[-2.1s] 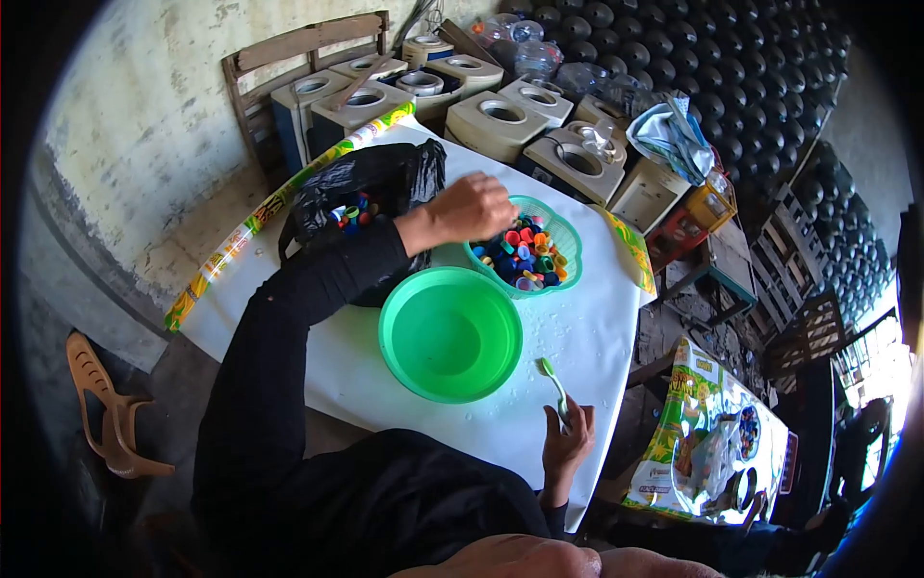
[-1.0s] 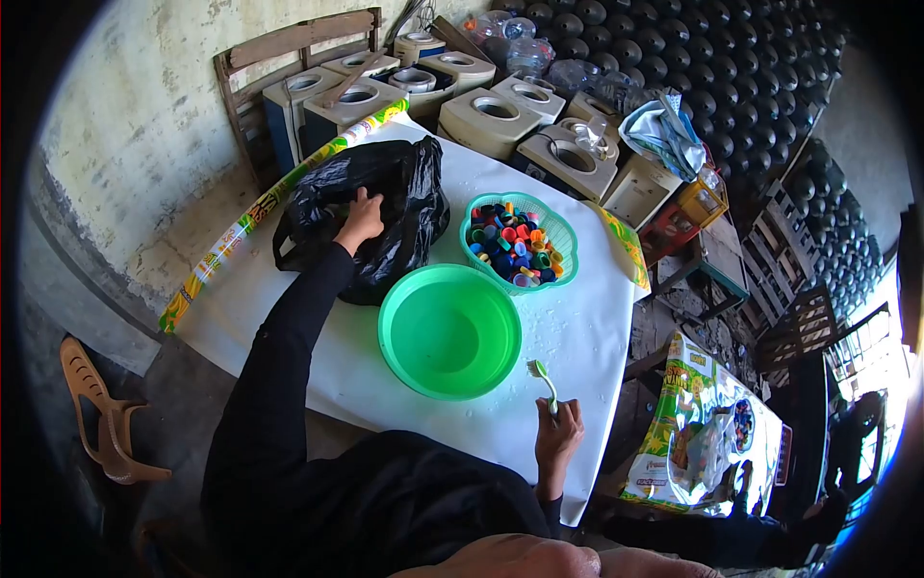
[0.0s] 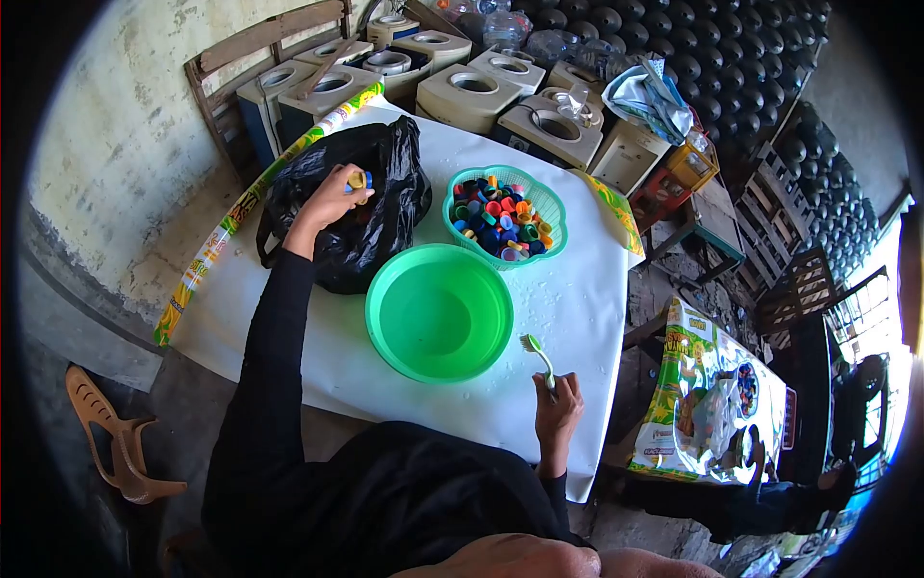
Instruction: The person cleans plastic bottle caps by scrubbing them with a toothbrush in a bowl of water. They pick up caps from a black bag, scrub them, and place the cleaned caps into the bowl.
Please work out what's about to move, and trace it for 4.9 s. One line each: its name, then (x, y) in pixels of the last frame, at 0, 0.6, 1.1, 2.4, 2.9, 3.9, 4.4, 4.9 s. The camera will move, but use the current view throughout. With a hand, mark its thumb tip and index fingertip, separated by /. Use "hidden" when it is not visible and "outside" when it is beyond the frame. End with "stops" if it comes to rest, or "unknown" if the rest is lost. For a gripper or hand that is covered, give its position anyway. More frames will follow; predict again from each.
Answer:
green and white toothbrush: (542, 363) (540, 362) (527, 362) (473, 309) (448, 321) (449, 298) (474, 289) (469, 298)
handful of colored bottle caps: (360, 181) (435, 287) (440, 304) hidden hidden hidden hidden hidden
dark blue bottle cap: hidden hidden (445, 318) (433, 317) (443, 329) (447, 314) (429, 313) (421, 271)
left hand: (372, 197)/(363, 182) (445, 305)/(445, 284) (422, 333)/(437, 308) (437, 332)/(442, 306) (443, 344)/(454, 316) (438, 324)/(453, 311) (429, 322)/(439, 303) (426, 287)/(427, 265)

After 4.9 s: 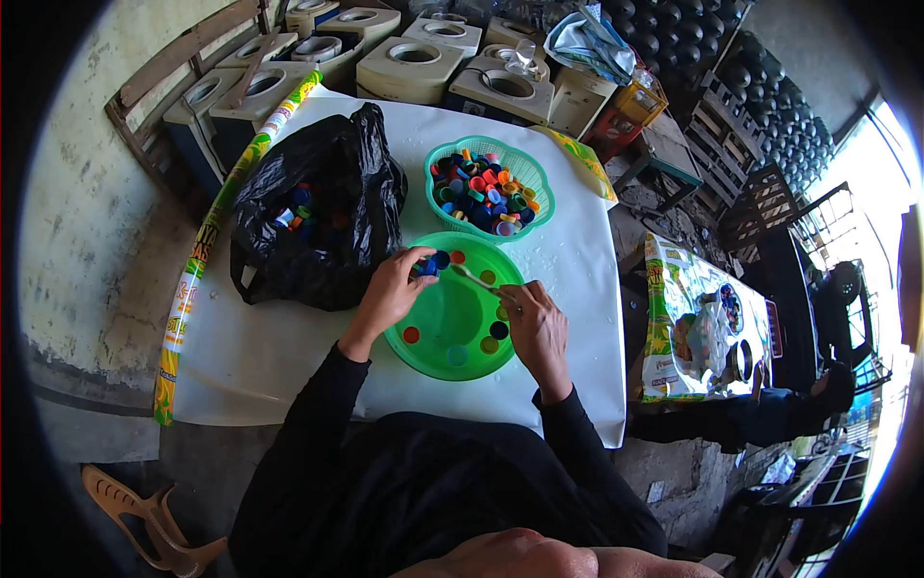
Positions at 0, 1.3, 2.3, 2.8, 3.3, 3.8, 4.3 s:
green and white toothbrush: (484, 285) (481, 279) (464, 239) (455, 187) (442, 148) (474, 171) (484, 194)
dark blue bottle cap: (426, 267) (454, 291) (435, 292) hidden hidden hidden hidden
left hand: (435, 283)/(431, 259) (453, 295)/(464, 283) (430, 302)/(438, 282) (449, 303)/(455, 276) (457, 306)/(453, 282) (465, 293)/(462, 269) (459, 294)/(466, 272)
right hand: (508, 304)/(506, 293) (481, 311)/(495, 290) (469, 264)/(483, 254) (484, 211)/(481, 204) (456, 189)/(448, 181) (506, 191)/(492, 177) (509, 224)/(505, 213)

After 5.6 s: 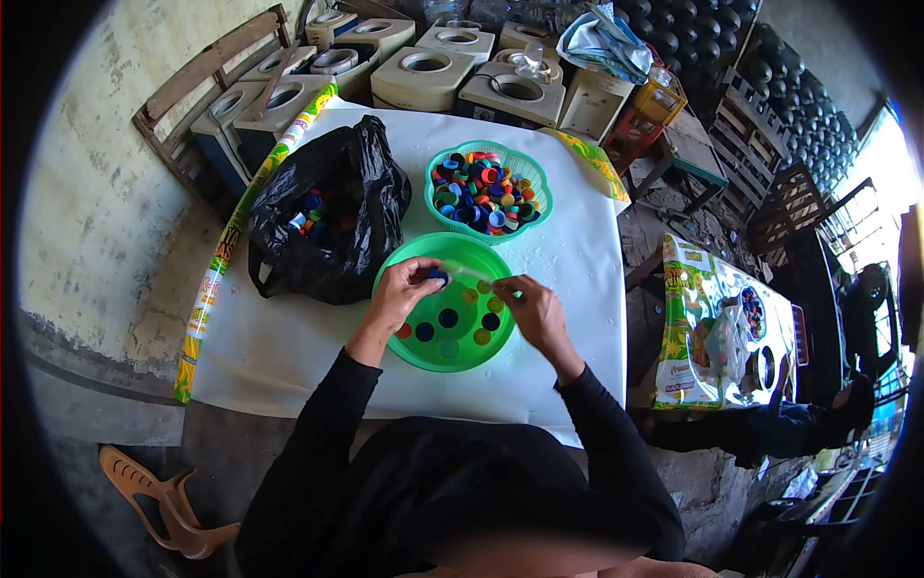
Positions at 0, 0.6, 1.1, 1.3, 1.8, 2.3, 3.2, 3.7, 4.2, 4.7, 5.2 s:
green and white toothbrush: (474, 275) (470, 278) (482, 276) (480, 282) (478, 283) (475, 282) (487, 267) (490, 279) (500, 289) stops
dark blue bottle cap: (437, 277) (432, 275) (442, 280) (438, 280) (437, 278) (436, 276) (435, 284) (440, 289) (448, 295) (449, 295) (456, 301)
left hand: (440, 282)/(445, 267) (444, 285)/(441, 272) (442, 286)/(439, 273) (445, 290)/(441, 277) (448, 288)/(442, 277) (447, 289)/(446, 269) (444, 297)/(442, 276) (442, 295)/(440, 279) (451, 298)/(446, 288) (451, 300)/(448, 287) (458, 306)/(453, 295)
right hand: (499, 291)/(498, 284) (498, 287)/(496, 284) (501, 291)/(501, 285) (503, 293)/(503, 287) (508, 292)/(506, 286) (504, 296)/(503, 288) (508, 283)/(507, 278) (508, 299)/(508, 292) (518, 307)/(517, 300) stops

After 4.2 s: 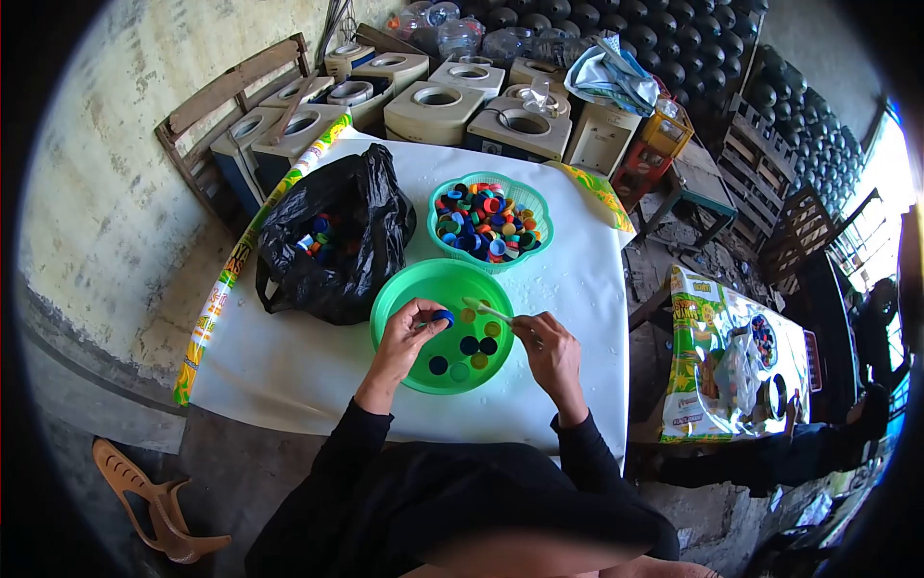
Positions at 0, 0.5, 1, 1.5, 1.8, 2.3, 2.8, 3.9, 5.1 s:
green and white toothbrush: (495, 314) (492, 316) (497, 311) (485, 316) (497, 313) (489, 318) (484, 321) (458, 324) (468, 315)
dark blue bottle cap: (443, 318) (444, 318) (451, 324) (448, 321) (446, 318) (449, 322) (447, 323) (421, 322) (426, 322)
left hand: (445, 321)/(442, 311) (446, 323)/(444, 310) (453, 329)/(448, 318) (448, 325)/(446, 315) (446, 321)/(443, 312) (448, 326)/(443, 313) (450, 329)/(446, 317) (429, 332)/(422, 310) (436, 334)/(429, 314)
right hand: (513, 332)/(512, 325) (511, 332)/(511, 323) (512, 331)/(512, 319) (507, 331)/(510, 324) (510, 332)/(513, 324) (509, 336)/(510, 326) (508, 339)/(509, 330) (477, 323)/(477, 319) (488, 328)/(491, 321)

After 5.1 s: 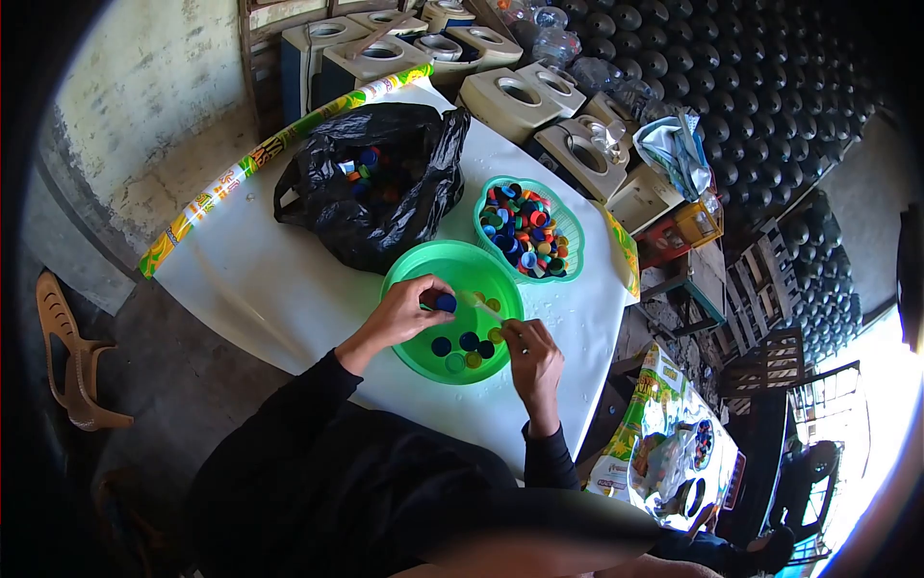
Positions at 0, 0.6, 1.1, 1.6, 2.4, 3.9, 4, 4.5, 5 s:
green and white toothbrush: (488, 314) (481, 317) (487, 319) (490, 302) (511, 275) (500, 288) (507, 283) (502, 286) (483, 293)
dark blue bottle cap: (445, 302) (444, 301) (449, 305) (450, 298) (461, 276) (455, 282) (456, 283) (456, 285) (439, 287)
left hand: (449, 318)/(450, 296) (449, 311)/(445, 293) (449, 313)/(450, 300) (454, 309)/(452, 296) (460, 283)/(462, 270) (452, 274)/(461, 271) (453, 276)/(462, 271) (456, 292)/(463, 281) (456, 304)/(463, 284)
right hand: (502, 334)/(507, 329) (501, 337)/(504, 331) (505, 334)/(507, 329) (509, 317)/(511, 310) (526, 288)/(527, 282) (523, 278)/(533, 296) (531, 276)/(538, 295) (524, 278)/(531, 297) (516, 280)/(525, 297)

